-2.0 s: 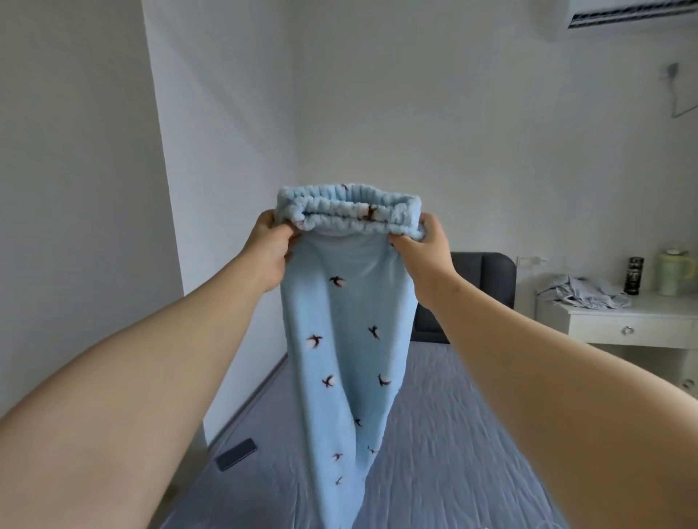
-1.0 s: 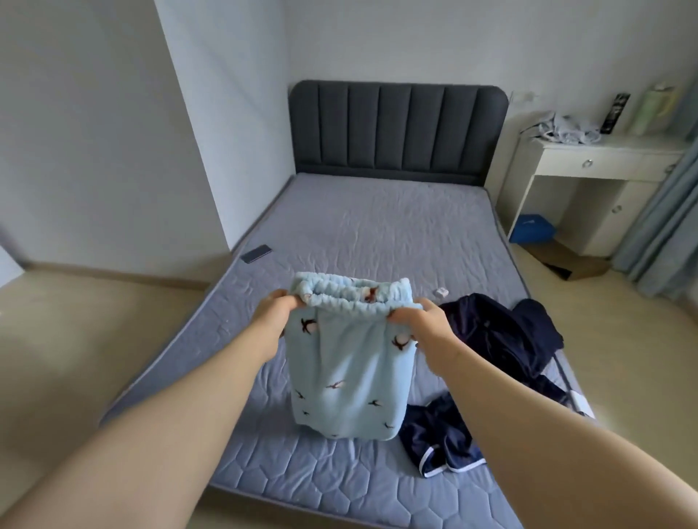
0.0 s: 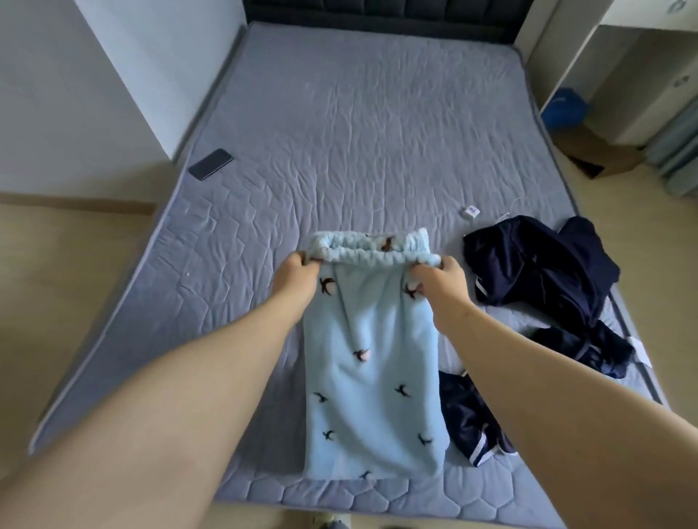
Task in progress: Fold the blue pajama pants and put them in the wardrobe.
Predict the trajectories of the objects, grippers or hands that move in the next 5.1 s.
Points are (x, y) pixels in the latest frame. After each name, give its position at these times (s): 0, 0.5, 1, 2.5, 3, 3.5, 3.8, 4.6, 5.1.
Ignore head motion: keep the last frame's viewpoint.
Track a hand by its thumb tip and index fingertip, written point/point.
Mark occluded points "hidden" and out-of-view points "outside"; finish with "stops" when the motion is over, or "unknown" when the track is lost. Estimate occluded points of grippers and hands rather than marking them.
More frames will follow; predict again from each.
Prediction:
light blue patterned pajama pants: (371, 360) (366, 350) (367, 350) (354, 429) (360, 332) (352, 330) (348, 355) (343, 364) (343, 364)
left hand: (315, 255)/(312, 256) (333, 330)/(337, 322) (344, 398)/(320, 388) (284, 292)/(304, 309) (318, 271)/(324, 277) (307, 289)/(305, 299) (292, 351)/(288, 358) (338, 354)/(337, 330) (336, 351)/(332, 335)
right hand: (411, 272)/(417, 264) (394, 334)/(401, 318) (399, 396)/(422, 382) (490, 310)/(478, 312) (437, 278)/(444, 281) (407, 304)/(415, 304) (387, 372)/(394, 369) (360, 349)/(368, 328) (350, 348)/(361, 328)

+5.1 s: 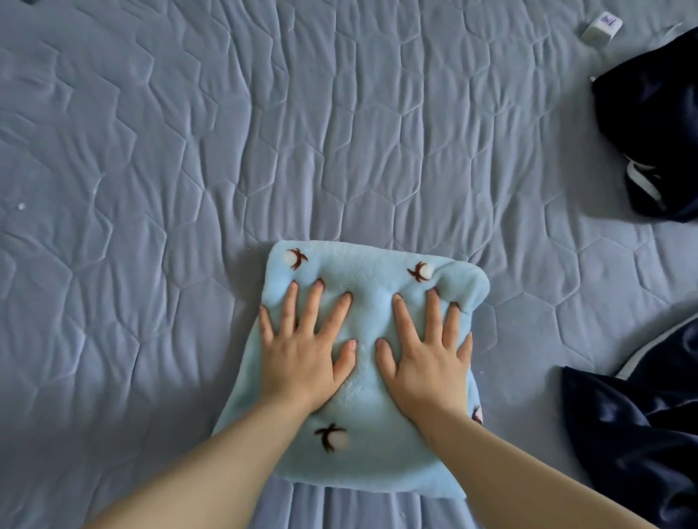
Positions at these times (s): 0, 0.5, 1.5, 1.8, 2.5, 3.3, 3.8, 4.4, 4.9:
light blue patterned pajama pants: (364, 365) (364, 365) (364, 380) (363, 380) hidden hidden hidden hidden hidden
left hand: (350, 343)/(339, 305) (339, 407)/(320, 345) (316, 359)/(282, 301) (308, 361)/(283, 301) unknown
right hand: (380, 338)/(398, 291) (393, 437)/(437, 376) (405, 358)/(464, 308) (410, 360)/(457, 306) unknown

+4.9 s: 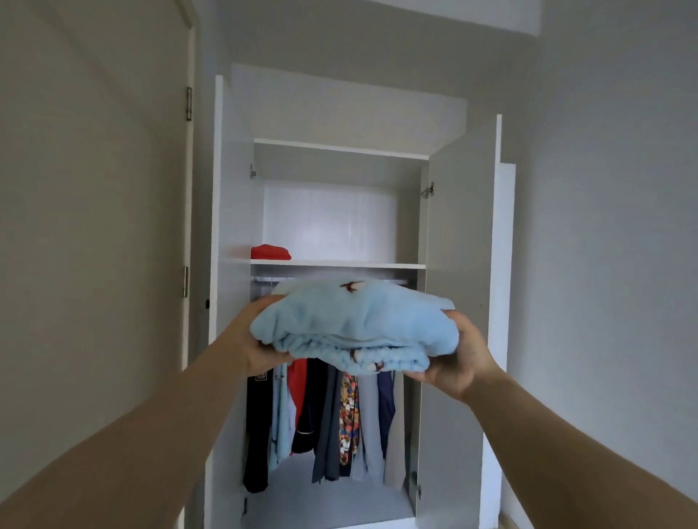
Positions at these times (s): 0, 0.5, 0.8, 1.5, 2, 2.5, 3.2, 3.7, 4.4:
light blue patterned pajama pants: (353, 324) (346, 271) (345, 248) (324, 245) (323, 246) (319, 248) (317, 248) stops
left hand: (292, 303)/(306, 313) (306, 265)/(312, 267) (316, 252)/(322, 244) (301, 237)/(306, 239) (302, 240)/(307, 244) (300, 247)/(302, 244) (305, 251)/(310, 239) (308, 252)/(308, 242) (316, 275)/(318, 270)
right hand: (428, 316)/(403, 316) (390, 263)/(374, 265) (378, 244)/(369, 243) (350, 240)/(342, 241) (345, 242)/(340, 244) (341, 245)/(341, 241) (329, 244)/(335, 239) (329, 247)/(337, 240) (331, 277)/(336, 270)

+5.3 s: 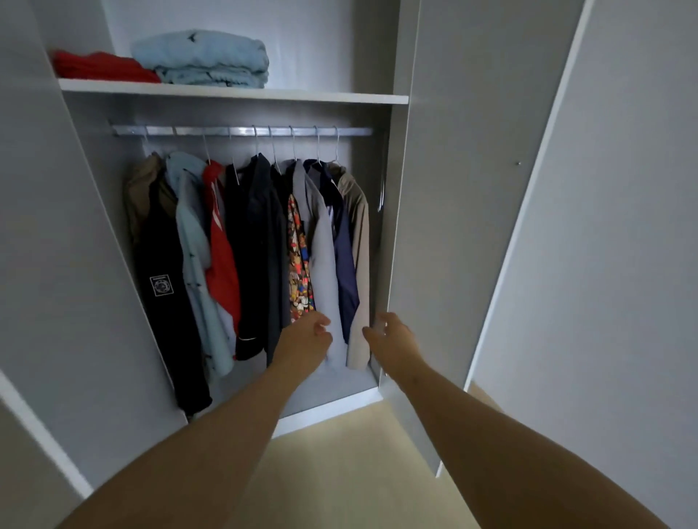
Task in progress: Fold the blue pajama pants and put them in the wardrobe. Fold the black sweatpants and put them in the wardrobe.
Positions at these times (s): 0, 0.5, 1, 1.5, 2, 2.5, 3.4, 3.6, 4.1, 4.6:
left hand: (320, 328)/(328, 321) outside unknown
right hand: (364, 324)/(376, 313) outside unknown

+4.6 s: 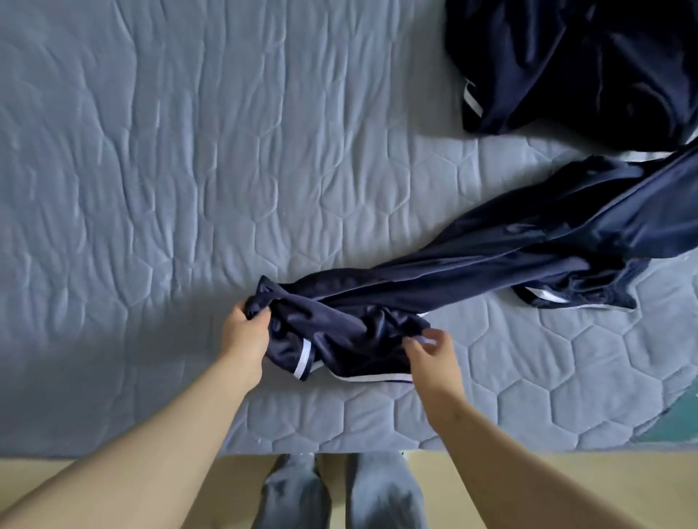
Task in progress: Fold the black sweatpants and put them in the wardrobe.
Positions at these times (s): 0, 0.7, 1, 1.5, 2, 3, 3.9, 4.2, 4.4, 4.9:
dark sweatpants with white stripes: (480, 262) (404, 273) (342, 277) (345, 282) (314, 300) hidden hidden hidden hidden hidden
left hand: (268, 304)/(267, 295) (224, 284)/(227, 268) (296, 269)/(283, 255) (287, 295)/(297, 292) (222, 234)/(256, 199) unknown
right hand: (405, 337)/(414, 331) (335, 341)/(320, 315) (340, 330)/(336, 334) (375, 264)/(380, 263) (357, 239)/(341, 215) unknown

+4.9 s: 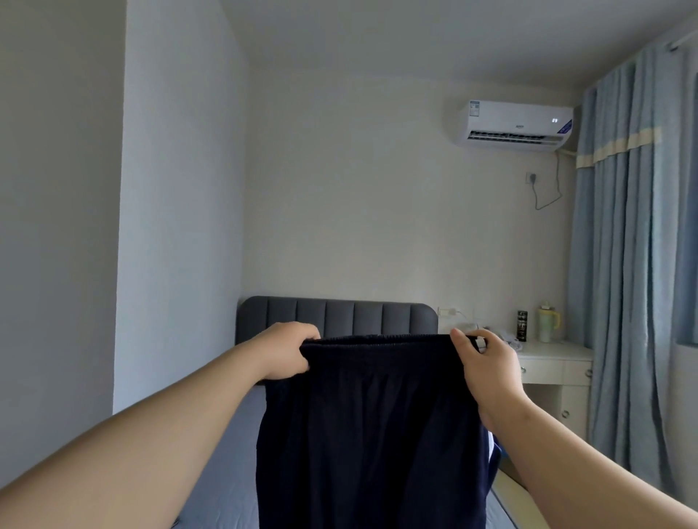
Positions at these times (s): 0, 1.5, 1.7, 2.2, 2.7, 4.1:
dark sweatpants with white stripes: (373, 442) (363, 413) (351, 418) (346, 429) (348, 435) (349, 408)
left hand: (305, 362)/(317, 359) (335, 321)/(338, 330) (352, 315)/(353, 323) (371, 355)/(369, 335) (321, 326)/(323, 310) (308, 251)/(299, 244)
right hand: (454, 326)/(451, 339) (405, 334)/(408, 342) (371, 334)/(368, 334) (380, 331)/(351, 332) (373, 355)/(372, 340) (387, 242)/(399, 254)

